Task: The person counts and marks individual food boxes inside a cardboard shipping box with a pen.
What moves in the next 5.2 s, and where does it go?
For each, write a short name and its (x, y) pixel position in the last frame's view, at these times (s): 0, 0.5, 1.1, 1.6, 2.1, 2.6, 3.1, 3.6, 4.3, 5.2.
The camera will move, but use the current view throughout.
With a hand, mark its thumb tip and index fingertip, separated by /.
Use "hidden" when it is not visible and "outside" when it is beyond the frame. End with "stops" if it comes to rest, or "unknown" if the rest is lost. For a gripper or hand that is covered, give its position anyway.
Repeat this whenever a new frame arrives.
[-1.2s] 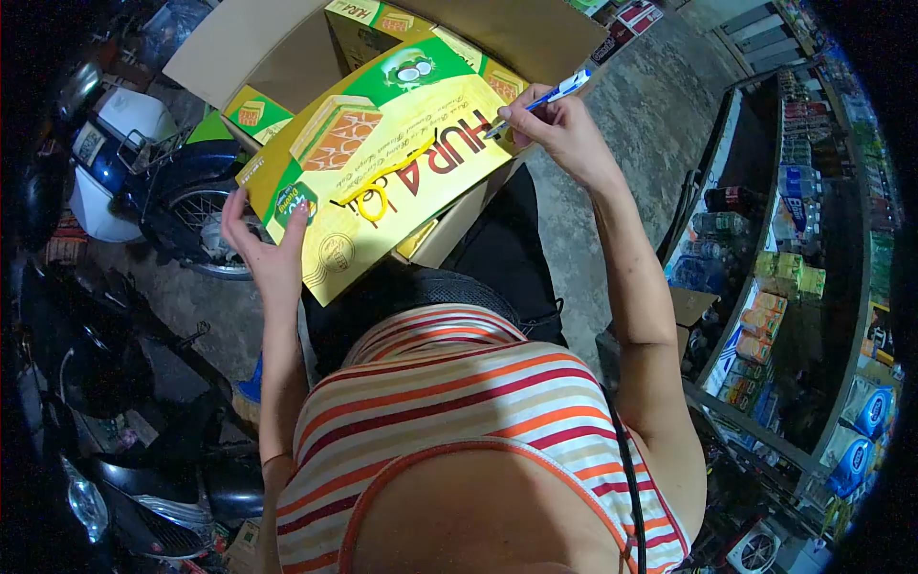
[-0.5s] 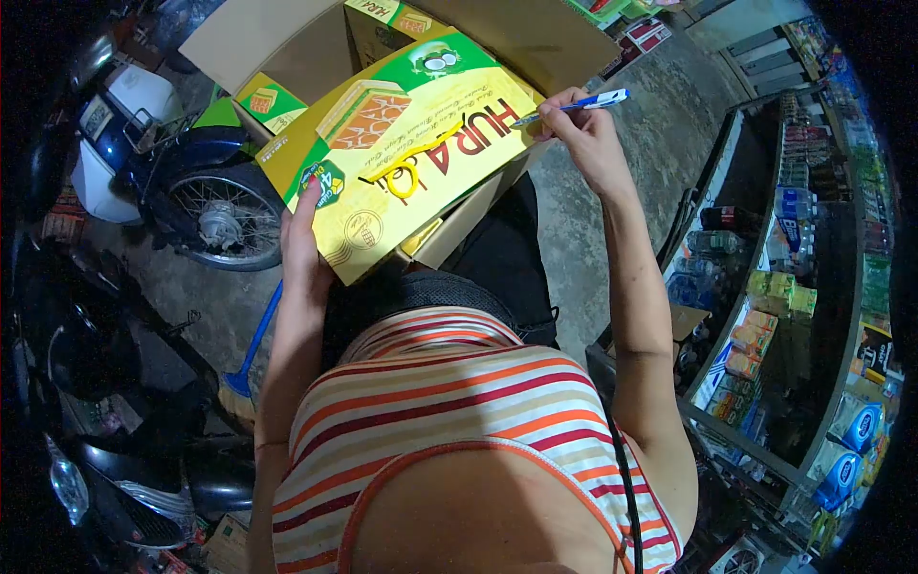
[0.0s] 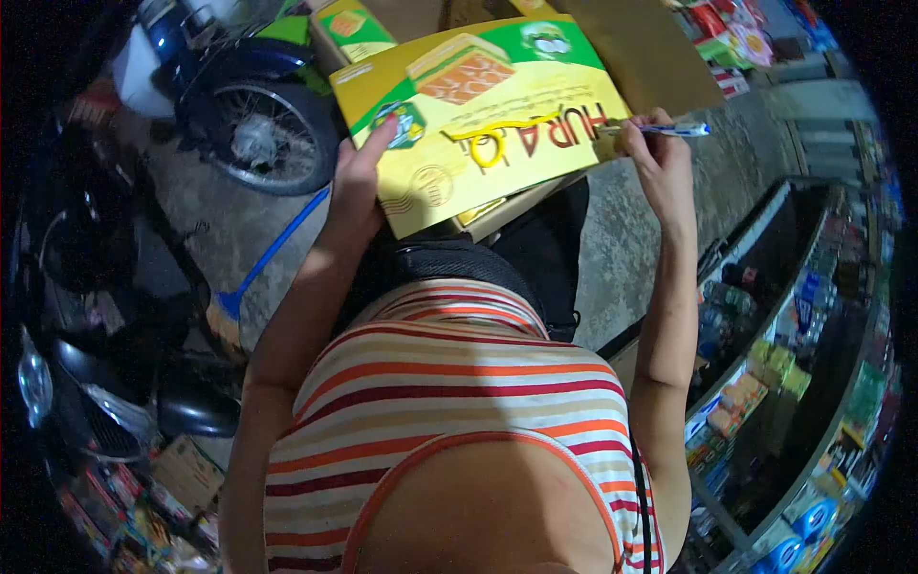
yellow and green Hura Deli cake box: (476, 122) (476, 119) (477, 118) (481, 114) (476, 115) (230, 52) (482, 101) (503, 72) (456, 82) (449, 84)
blue and white pen: (657, 129) (662, 120) (509, 166) (459, 207) (568, 128) (735, 232) (716, 251) (677, 183) (632, 78) (629, 71)
yellow plastic tie strip: (495, 135) (497, 131) (498, 129) (486, 140) (498, 127) (713, 173) (656, 217) (589, 154) (310, 54) (329, 55)
left hand: (393, 123)/(407, 112) (392, 119)/(382, 124) (396, 124)/(391, 121) (394, 124)/(392, 121) (383, 155)/(395, 137) unknown
right hand: (624, 122)/(628, 130) (619, 111)/(626, 118) (461, 173)/(472, 175) (431, 197)/(446, 191) (575, 130)/(569, 111) (725, 192)/(732, 188) (693, 217)/(701, 207) (650, 138)/(641, 129) (595, 73)/(591, 74) (591, 71)/(589, 72)

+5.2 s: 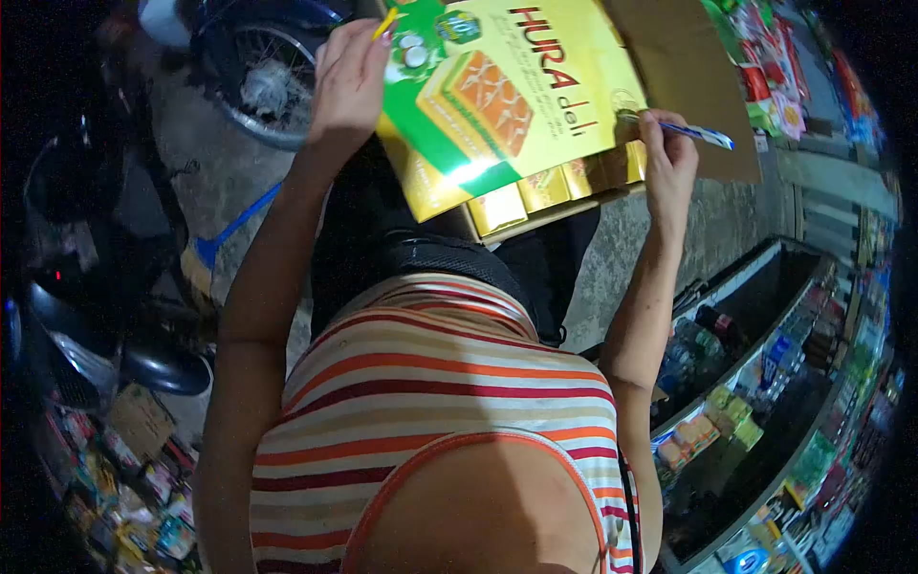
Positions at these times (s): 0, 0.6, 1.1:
blue and white pen: (683, 129) (663, 103) (544, 169)
right hand: (648, 117)/(644, 116) (627, 107)/(638, 112) (490, 161)/(495, 161)

